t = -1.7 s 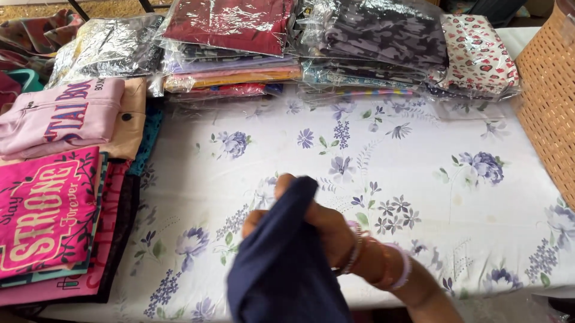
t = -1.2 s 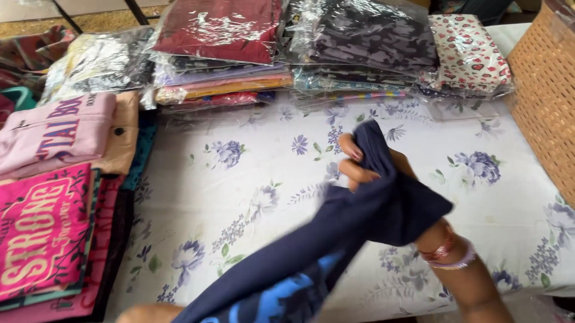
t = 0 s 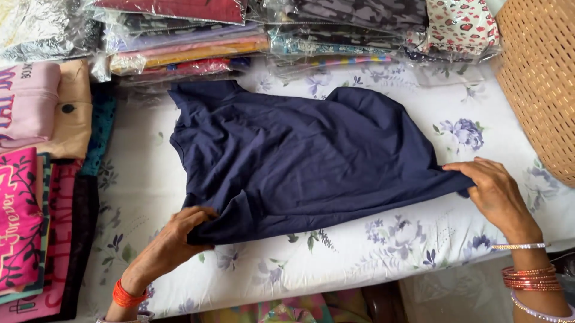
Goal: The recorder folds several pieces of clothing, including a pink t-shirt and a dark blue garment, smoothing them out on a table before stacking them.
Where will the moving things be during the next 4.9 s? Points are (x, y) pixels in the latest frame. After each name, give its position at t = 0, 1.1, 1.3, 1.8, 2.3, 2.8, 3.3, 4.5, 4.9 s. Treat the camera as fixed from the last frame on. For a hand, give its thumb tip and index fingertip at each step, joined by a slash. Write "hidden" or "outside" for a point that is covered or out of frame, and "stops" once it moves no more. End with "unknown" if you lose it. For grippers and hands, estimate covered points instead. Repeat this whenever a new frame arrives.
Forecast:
navy blue t-shirt: (310, 166) (306, 186) (305, 178) (316, 167) (314, 166) (316, 161) (311, 164) (304, 180) (307, 176)
left hand: (210, 245)/(213, 219) (209, 89)/(211, 79) (229, 95)/(226, 79) (236, 93)/(229, 86) (233, 90)/(230, 85) (234, 82)/(227, 74) (243, 94)/(233, 89) (204, 271)/(212, 261) unknown
right hand: (474, 184)/(449, 166) (376, 89)/(375, 89) (338, 98)/(342, 90) (412, 58)/(420, 56) (402, 80)/(406, 56) (413, 54)/(416, 42) (432, 75)/(435, 77) (483, 223)/(491, 209) (482, 220)/(485, 204)

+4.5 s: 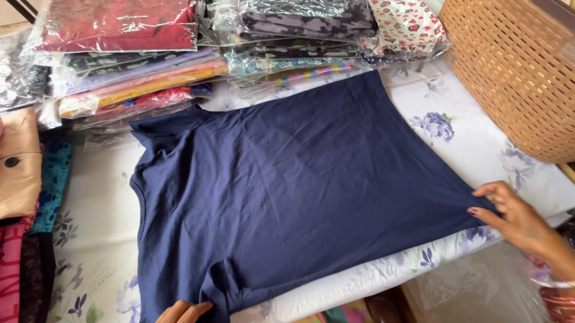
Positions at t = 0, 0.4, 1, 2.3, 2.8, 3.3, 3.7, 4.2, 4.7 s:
navy blue t-shirt: (292, 197) (294, 193) (299, 184) (300, 177) (294, 175) (294, 177) (289, 179) (285, 184) (292, 177)
right hand: (472, 213)/(477, 198) (471, 210)/(470, 194) (353, 94)/(342, 88) (359, 75)/(358, 62) (342, 93)/(344, 74) (339, 113)/(345, 93) (338, 114)/(344, 95) (328, 113)/(335, 89) (367, 95)/(374, 77)

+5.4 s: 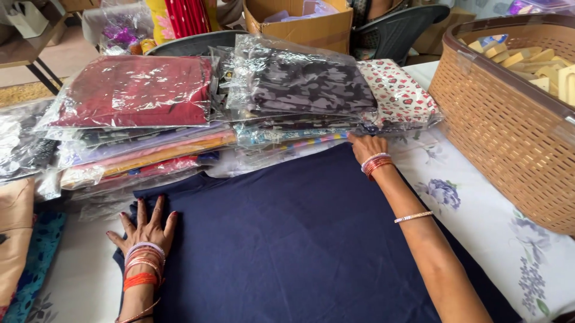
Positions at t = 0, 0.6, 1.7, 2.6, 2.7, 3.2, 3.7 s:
navy blue t-shirt: (287, 247) (291, 255) (280, 254) (286, 259) (284, 265) (278, 270) (281, 265)
left hand: (175, 212)/(159, 195) (175, 209)/(158, 192) outside outside outside outside outside
right hand: (357, 142)/(349, 131) (339, 160)/(345, 142) (341, 171)/(341, 152) (355, 207)/(349, 187) stops

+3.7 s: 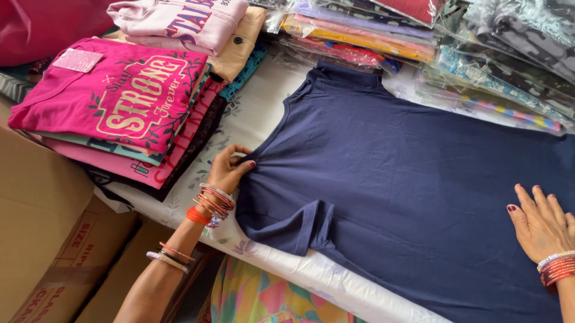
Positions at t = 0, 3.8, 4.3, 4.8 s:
navy blue t-shirt: (404, 193) (415, 199) (421, 199) (421, 199)
left hand: (255, 166)/(251, 153) (249, 178)/(245, 174) (351, 215)/(359, 179) unknown

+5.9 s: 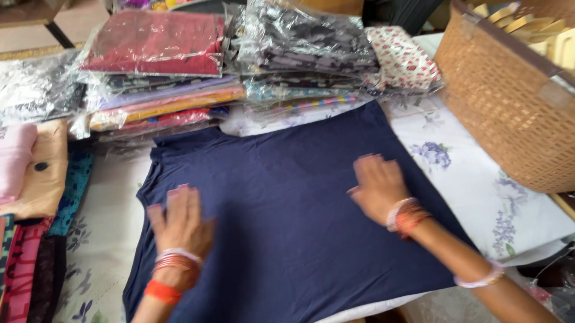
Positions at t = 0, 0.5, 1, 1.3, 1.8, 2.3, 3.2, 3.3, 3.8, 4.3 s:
navy blue t-shirt: (292, 215) (292, 215) (292, 215) (292, 215) (292, 215) (282, 202) (286, 211) stops
left hand: (210, 222)/(194, 192) (209, 195)/(199, 176) (273, 180)/(263, 163) (219, 174)/(219, 159) (137, 170)/(127, 166) (140, 165)/(131, 165) (189, 168)/(173, 154) (176, 167)/(160, 155) (287, 161)/(274, 139) (206, 158)/(198, 140)
right hand: (352, 194)/(359, 165) (353, 156)/(359, 136) (307, 178)/(306, 152) (334, 140)/(334, 121) (358, 126)/(363, 110) (356, 127)/(361, 111) (360, 127)/(364, 111) (360, 127)/(365, 110) (288, 167)/(283, 144) (366, 121)/(369, 104)

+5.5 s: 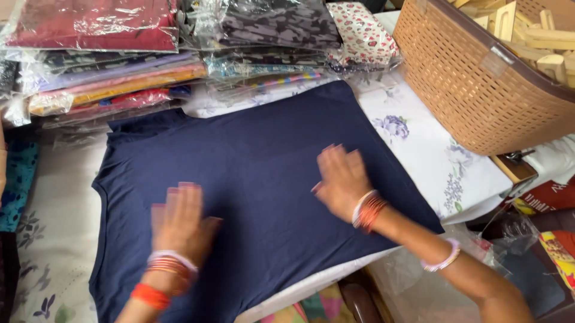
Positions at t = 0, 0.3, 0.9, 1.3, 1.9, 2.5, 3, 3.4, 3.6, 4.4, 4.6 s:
left hand: (212, 223)/(194, 191) (238, 285)/(226, 243) (198, 286)/(168, 256) (162, 288)/(132, 262) (219, 230)/(198, 199) (128, 245)/(114, 216) (181, 185)/(178, 168) (125, 183)/(109, 165) (174, 172)/(153, 149) (118, 179)/(101, 162) (190, 154)/(174, 136)
right hand: (316, 188)/(324, 156) (325, 235)/(322, 199) (369, 217)/(366, 190) (351, 211)/(345, 182) (300, 232)/(289, 198) (376, 177)/(387, 150) (302, 154)/(302, 129) (357, 124)/(366, 104) (324, 132)/(335, 109) (333, 115)/(341, 96) (293, 141)/(294, 118)

